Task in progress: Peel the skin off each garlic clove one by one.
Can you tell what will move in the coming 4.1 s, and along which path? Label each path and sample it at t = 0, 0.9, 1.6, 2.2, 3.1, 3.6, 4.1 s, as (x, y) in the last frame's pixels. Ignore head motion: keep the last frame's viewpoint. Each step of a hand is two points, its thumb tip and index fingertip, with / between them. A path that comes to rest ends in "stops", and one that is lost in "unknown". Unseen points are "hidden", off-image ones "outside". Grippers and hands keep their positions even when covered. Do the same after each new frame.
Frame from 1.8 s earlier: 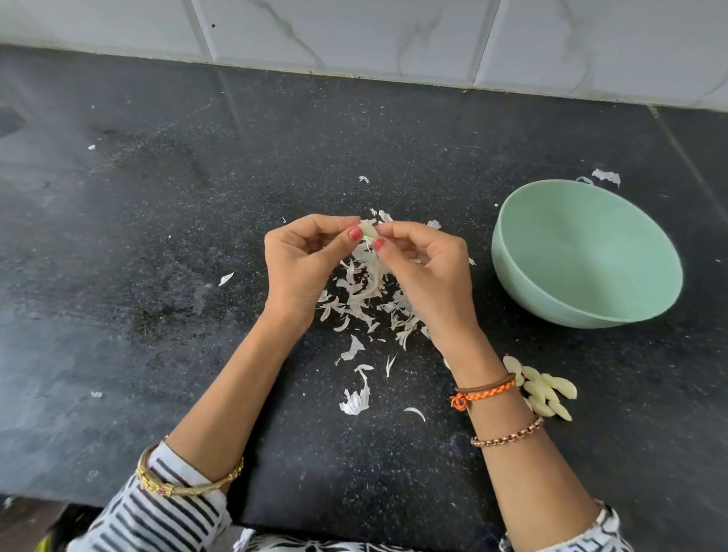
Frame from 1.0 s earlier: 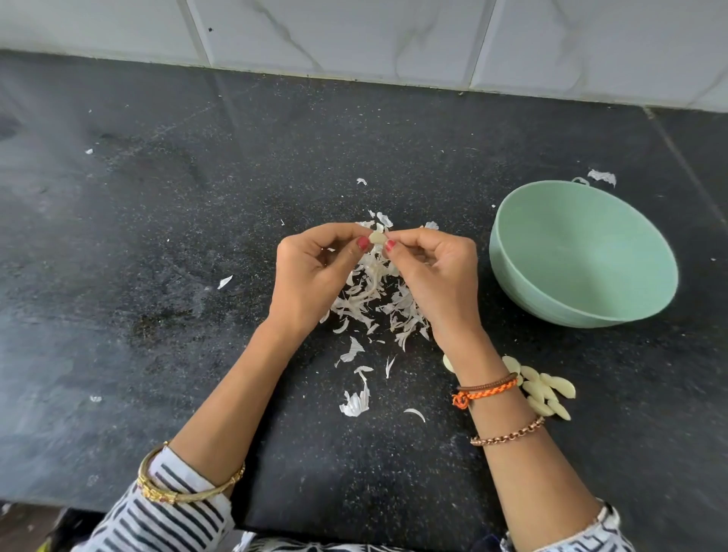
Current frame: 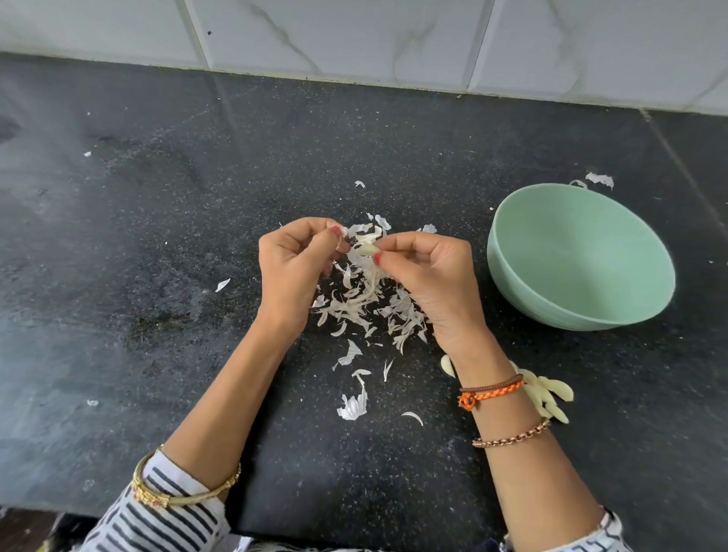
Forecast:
garlic clove: (366, 249) (396, 234) (392, 265) (508, 361) hidden hidden hidden
peeled garlic clove: (447, 365) (447, 365) (447, 365) (447, 365) (465, 374) hidden hidden
pile of white garlic skins: (366, 290) (366, 290) (366, 290) (366, 290) (366, 290) (366, 290) (375, 274)
left hand: (335, 229)/(346, 236) (344, 247)/(358, 223) (347, 247)/(363, 237) (373, 261)/(386, 260) (372, 261)/(385, 259) (341, 245)/(350, 224) (363, 258)/(368, 241)
right hand: (370, 255)/(371, 245) (401, 238)/(397, 222) (393, 264)/(395, 265) (515, 360)/(504, 350) (451, 359)/(449, 368) (410, 305)/(409, 274) (397, 249)/(380, 243)

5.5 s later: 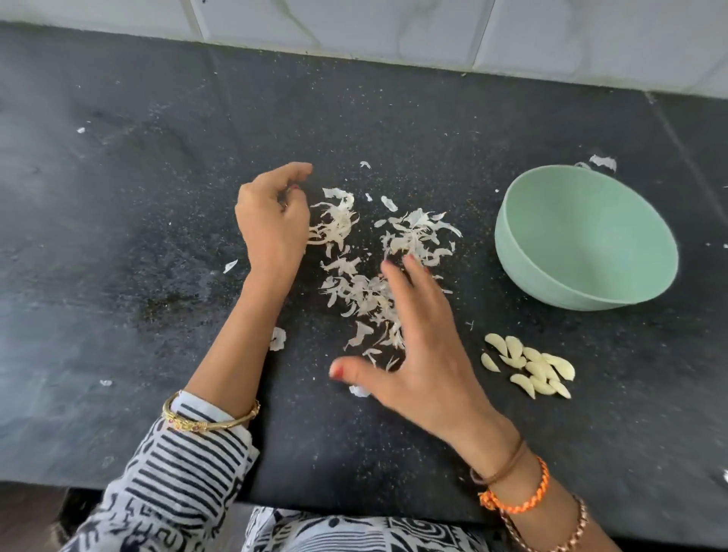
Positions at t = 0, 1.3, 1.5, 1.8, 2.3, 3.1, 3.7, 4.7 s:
small garlic clove: hidden hidden hidden hidden hidden (388, 239) (402, 246) (392, 240)
pile of white garlic skins: (375, 262) (411, 264) (421, 273) (416, 288) (415, 281) (400, 267) stops
left hand: (285, 191)/(307, 163) (377, 245)/(392, 215) (390, 242)/(383, 212) (363, 235)/(374, 233) (383, 272)/(377, 269) (383, 232)/(378, 246) (397, 237)/(395, 242) (385, 230)/(383, 240)
right hand: (326, 362)/(374, 258) (545, 353)/(526, 334) (547, 360)/(541, 334) (526, 351)/(516, 329) (407, 268)/(387, 250) (398, 231)/(392, 225) (417, 232)/(406, 247) (395, 241)/(390, 231)

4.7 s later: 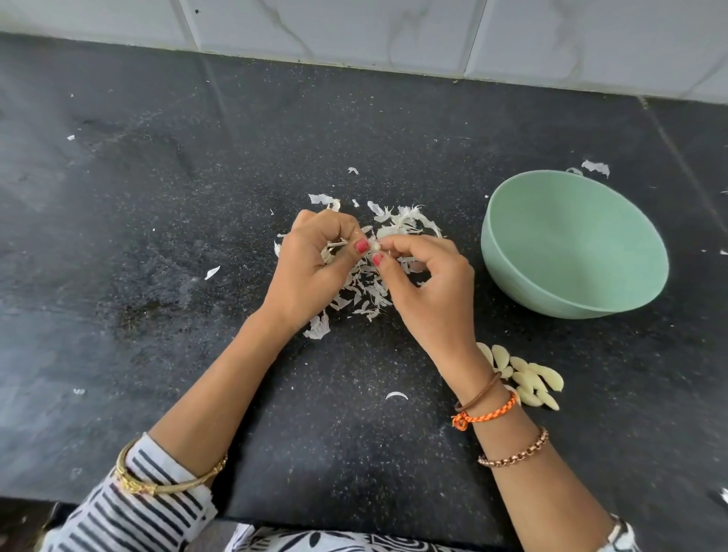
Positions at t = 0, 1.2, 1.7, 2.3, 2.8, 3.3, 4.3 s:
small garlic clove: (373, 246) (381, 244) (387, 234) (385, 246) (383, 233) hidden hidden
left hand: (365, 236)/(364, 246) (376, 234)/(374, 256) (373, 227)/(359, 255) (386, 241)/(385, 234) (371, 236)/(379, 227) (359, 241)/(344, 248) (331, 241)/(346, 236)
right hand: (377, 247)/(372, 237) (387, 237)/(380, 245) (395, 236)/(390, 242) (388, 247)/(380, 241) (396, 246)/(388, 230) (385, 257)/(387, 259) (421, 265)/(394, 236)

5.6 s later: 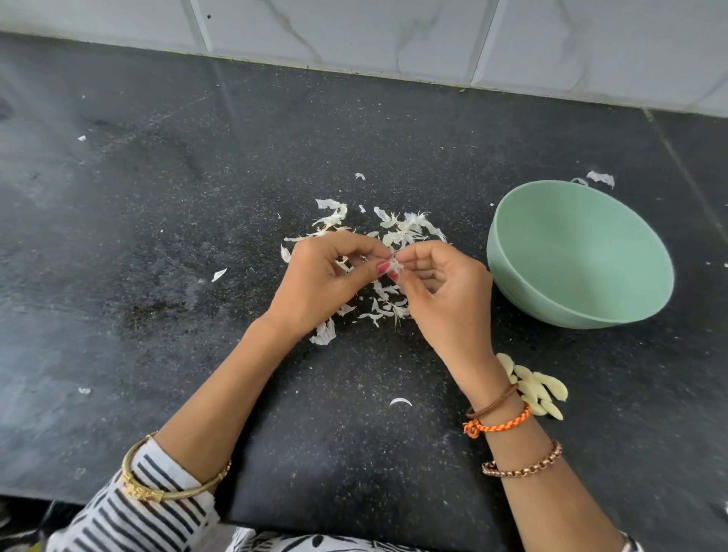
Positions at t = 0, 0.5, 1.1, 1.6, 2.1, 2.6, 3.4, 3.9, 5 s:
thin garlic clove: (394, 264) (388, 261) (379, 249) (385, 257) (385, 260) (377, 267) (387, 255) (394, 257) (396, 274)
left hand: (390, 258)/(397, 249) (384, 244)/(390, 262) (372, 236)/(378, 242) (371, 246)/(380, 219) (386, 253)/(396, 255) (376, 267)/(386, 265) (385, 239)/(379, 267) (390, 252)/(392, 253) (396, 271)/(405, 264)
right hand: (394, 267)/(391, 256) (406, 258)/(395, 249) (386, 253)/(389, 252) (401, 251)/(393, 252) (397, 253)/(389, 253) (384, 261)/(377, 262) (396, 255)/(390, 254) (400, 259)/(389, 254) (393, 265)/(391, 280)

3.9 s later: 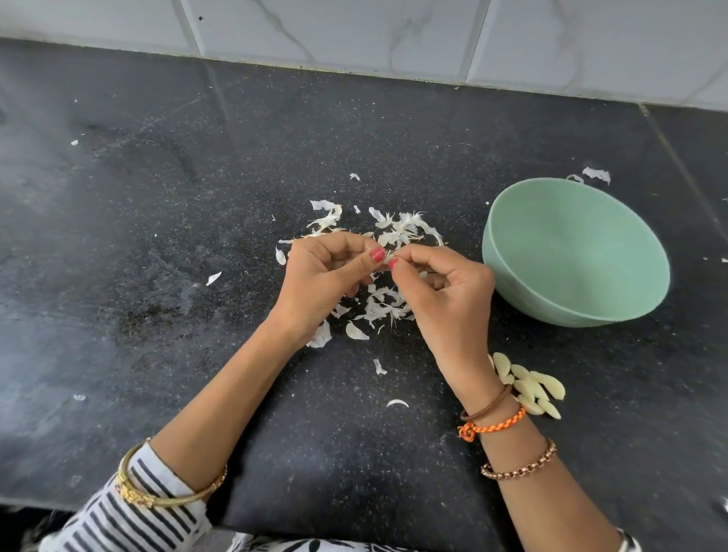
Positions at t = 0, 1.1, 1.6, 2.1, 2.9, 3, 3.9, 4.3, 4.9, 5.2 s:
thin garlic clove: (388, 258) (390, 275) (397, 275) (384, 252) (388, 255) (387, 255) (392, 254) (391, 256) (382, 254) (381, 254)
left hand: (384, 253)/(386, 254) (390, 273)/(399, 265) (384, 271)/(385, 288) (379, 247)/(375, 221) (387, 252)/(394, 246) (385, 250)/(396, 248) (389, 264)/(389, 251) (385, 263)/(387, 254) (380, 253)/(366, 231) (382, 251)/(372, 231)
right hand: (394, 260)/(384, 255) (388, 266)/(386, 281) (391, 272)/(390, 281) (409, 239)/(404, 278) (394, 248)/(387, 247) (395, 247)/(385, 248) (398, 248)/(386, 250) (400, 247)/(387, 261) (404, 241)/(391, 246) (385, 258)/(381, 245)

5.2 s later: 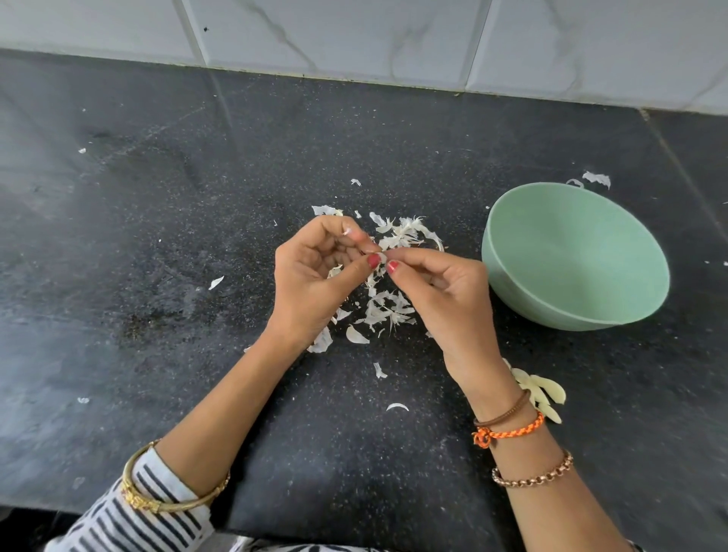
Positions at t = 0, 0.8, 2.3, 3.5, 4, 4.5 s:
thin garlic clove: (381, 258) (383, 262) (393, 275) (496, 415) hidden hidden
left hand: (381, 255)/(371, 235) (380, 262)/(379, 239) (363, 248)/(364, 239) (372, 266)/(377, 268) (337, 262)/(378, 238) (361, 262)/(380, 253)
right hand: (385, 263)/(380, 249) (387, 261)/(381, 255) (394, 273)/(395, 258) (532, 366)/(519, 381) (506, 359)/(483, 332) (437, 369)/(436, 345)

